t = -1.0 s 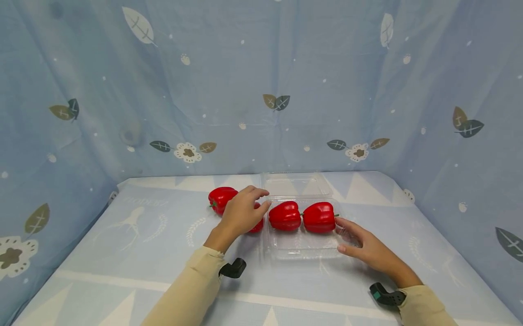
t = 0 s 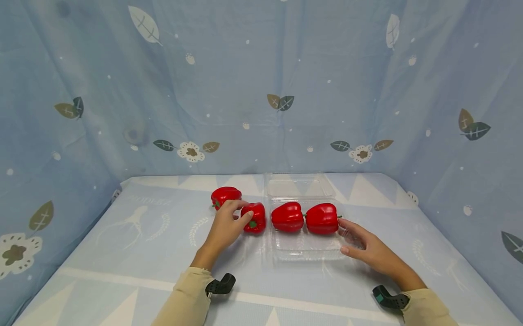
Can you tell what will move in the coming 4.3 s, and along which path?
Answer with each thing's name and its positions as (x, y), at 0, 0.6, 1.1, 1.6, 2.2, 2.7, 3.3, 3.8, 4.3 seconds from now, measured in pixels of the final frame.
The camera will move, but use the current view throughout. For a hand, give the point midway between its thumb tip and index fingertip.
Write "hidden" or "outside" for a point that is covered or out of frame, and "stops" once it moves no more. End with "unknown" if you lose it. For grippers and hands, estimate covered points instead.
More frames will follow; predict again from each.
red bell pepper: (254, 218) (254, 218) (253, 219) (253, 220) (251, 218) (247, 210) stops
left hand: (248, 210) (248, 210) (248, 211) (248, 213) (246, 209) (240, 203) (238, 197) stops

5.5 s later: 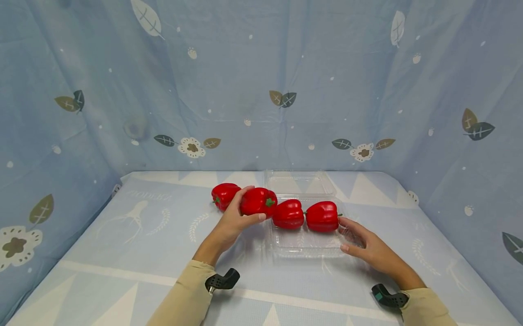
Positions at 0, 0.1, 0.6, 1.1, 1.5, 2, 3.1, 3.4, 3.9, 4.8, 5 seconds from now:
red bell pepper: (259, 203) (260, 203) (264, 200) (273, 202) (280, 204) (289, 209) (311, 222) (315, 226) (318, 228) (322, 229) (322, 230)
left hand: (256, 201) (257, 202) (261, 198) (275, 199) (282, 201) (290, 206) (309, 222) (313, 223) (318, 227) (322, 227) (323, 228)

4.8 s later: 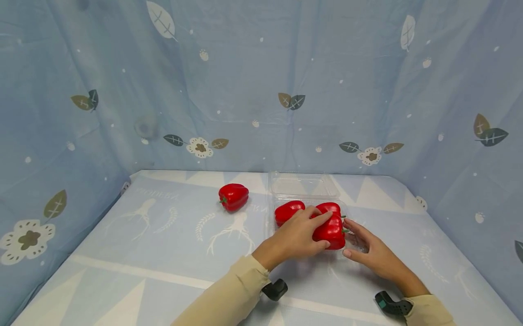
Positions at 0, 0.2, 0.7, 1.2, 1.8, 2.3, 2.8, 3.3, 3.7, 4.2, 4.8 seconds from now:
left hand: (329, 229) (330, 230) (333, 232) (333, 232) (335, 232) (336, 234) stops

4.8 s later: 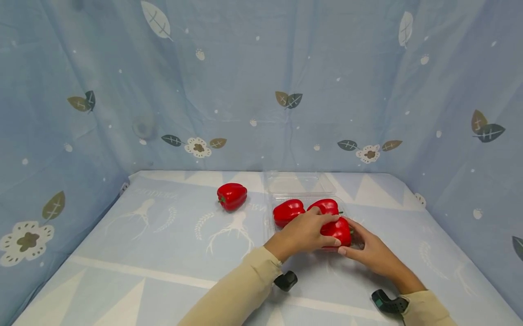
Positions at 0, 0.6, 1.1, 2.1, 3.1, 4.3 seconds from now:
left hand: (337, 231) (337, 234) (335, 232) (311, 221) (272, 205) (234, 188)

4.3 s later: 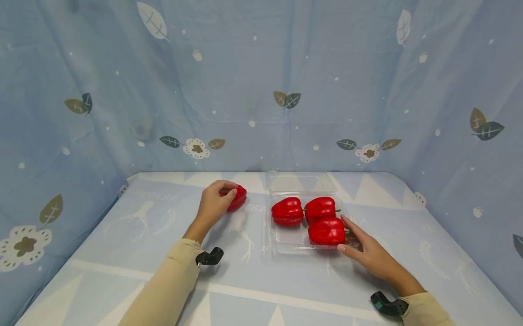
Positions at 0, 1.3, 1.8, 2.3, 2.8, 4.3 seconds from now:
red bell pepper: (233, 197) (232, 196) (233, 195) (233, 194) (237, 192) (252, 197)
left hand: (233, 189) (230, 192) (229, 193) (230, 191) (233, 189) (252, 193)

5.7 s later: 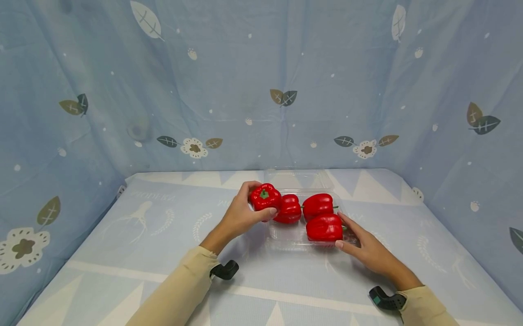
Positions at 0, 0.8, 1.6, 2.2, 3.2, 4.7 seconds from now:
red bell pepper: (266, 199) (266, 198) (267, 197) (275, 201) (286, 210) (292, 224)
left hand: (266, 197) (263, 187) (263, 186) (272, 195) (286, 209) (293, 227)

